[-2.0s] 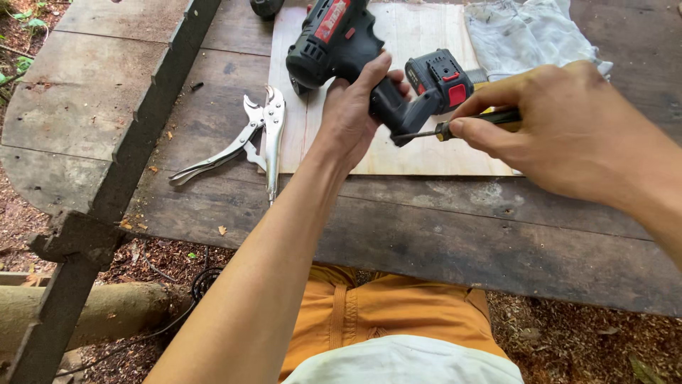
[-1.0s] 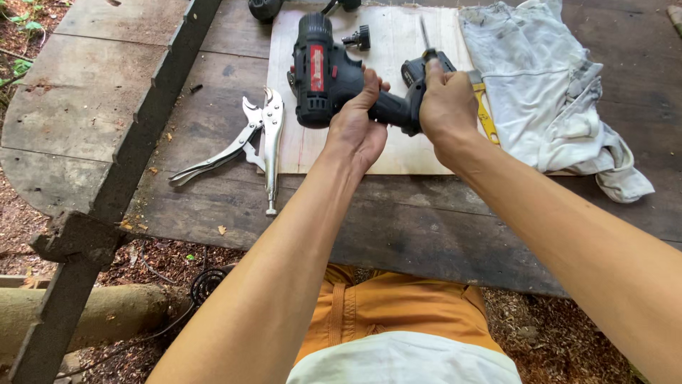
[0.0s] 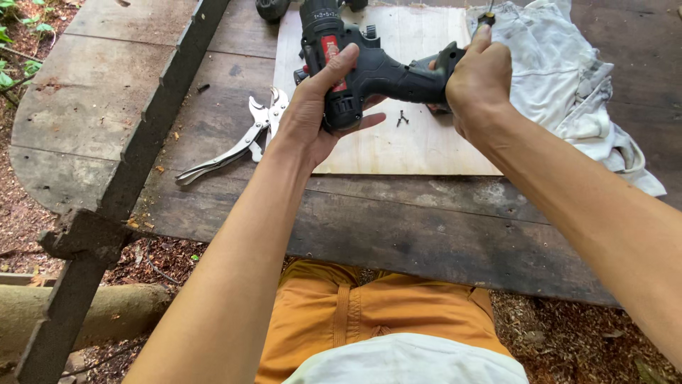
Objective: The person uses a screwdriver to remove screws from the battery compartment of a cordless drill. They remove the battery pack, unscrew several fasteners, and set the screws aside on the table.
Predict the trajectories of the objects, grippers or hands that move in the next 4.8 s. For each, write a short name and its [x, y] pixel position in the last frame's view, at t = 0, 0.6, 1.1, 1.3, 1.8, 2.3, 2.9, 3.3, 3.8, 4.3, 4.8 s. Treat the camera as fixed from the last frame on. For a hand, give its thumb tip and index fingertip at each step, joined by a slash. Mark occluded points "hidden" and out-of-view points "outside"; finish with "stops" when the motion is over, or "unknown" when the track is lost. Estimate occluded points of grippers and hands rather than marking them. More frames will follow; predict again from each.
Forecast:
black and red cordless drill: [368, 70] [350, 76] [349, 88] [345, 96] [345, 106] [349, 107] [345, 107] [347, 106] [347, 106] [352, 95] [351, 96]
black and yellow screwdriver: [485, 21] [470, 41] [458, 74] [458, 88] [426, 120] [423, 119] [424, 120] [417, 124] [414, 118] [415, 117] [408, 120]
left hand: [353, 60]/[362, 62] [333, 62]/[335, 67] [336, 76]/[332, 80] [335, 83]/[328, 88] [337, 98]/[325, 97] [345, 101]/[333, 99] [343, 101]/[331, 100] [344, 101]/[331, 100] [342, 100]/[330, 99] [358, 103]/[343, 95] [357, 106]/[337, 95]
right hand: [487, 19]/[455, 54] [476, 54]/[475, 57] [465, 77]/[466, 73] [459, 90]/[459, 82] [420, 122]/[424, 115] [418, 121]/[429, 109] [419, 128]/[427, 114] [411, 132]/[418, 120] [406, 126]/[420, 120] [411, 103]/[420, 121] [407, 118]/[408, 125]

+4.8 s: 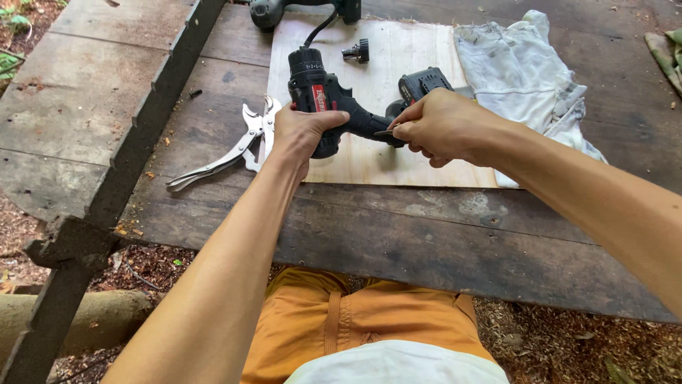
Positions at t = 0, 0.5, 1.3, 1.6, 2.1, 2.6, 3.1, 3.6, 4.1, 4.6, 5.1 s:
right hand: [396, 129]/[396, 136] [399, 144]/[389, 135] [409, 139]/[396, 136] [400, 118]/[399, 135] [403, 136]/[402, 137] [395, 127]/[400, 150] [416, 146]/[397, 136] [398, 126]/[401, 144] [392, 128]/[397, 142] [402, 132]/[406, 140] [398, 124]/[408, 131]

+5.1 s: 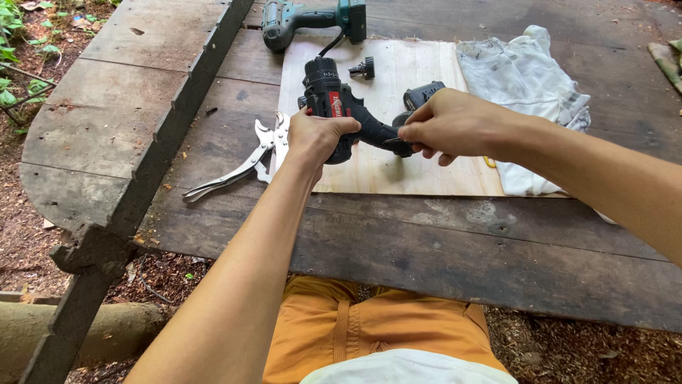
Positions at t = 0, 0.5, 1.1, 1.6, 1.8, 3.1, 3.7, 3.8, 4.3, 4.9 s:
black and yellow screwdriver: [403, 139] [405, 140] [415, 141] [406, 143] [414, 141] [407, 136] [407, 135] [409, 135] [419, 115] [414, 104]
right hand: [406, 132]/[416, 138] [410, 140]/[420, 148] [405, 128]/[406, 152] [427, 150]/[404, 141] [409, 134]/[409, 134] [410, 137]/[427, 136] [413, 132]/[435, 141] [418, 128]/[449, 147] [420, 101]/[437, 99] [416, 86]/[437, 76]

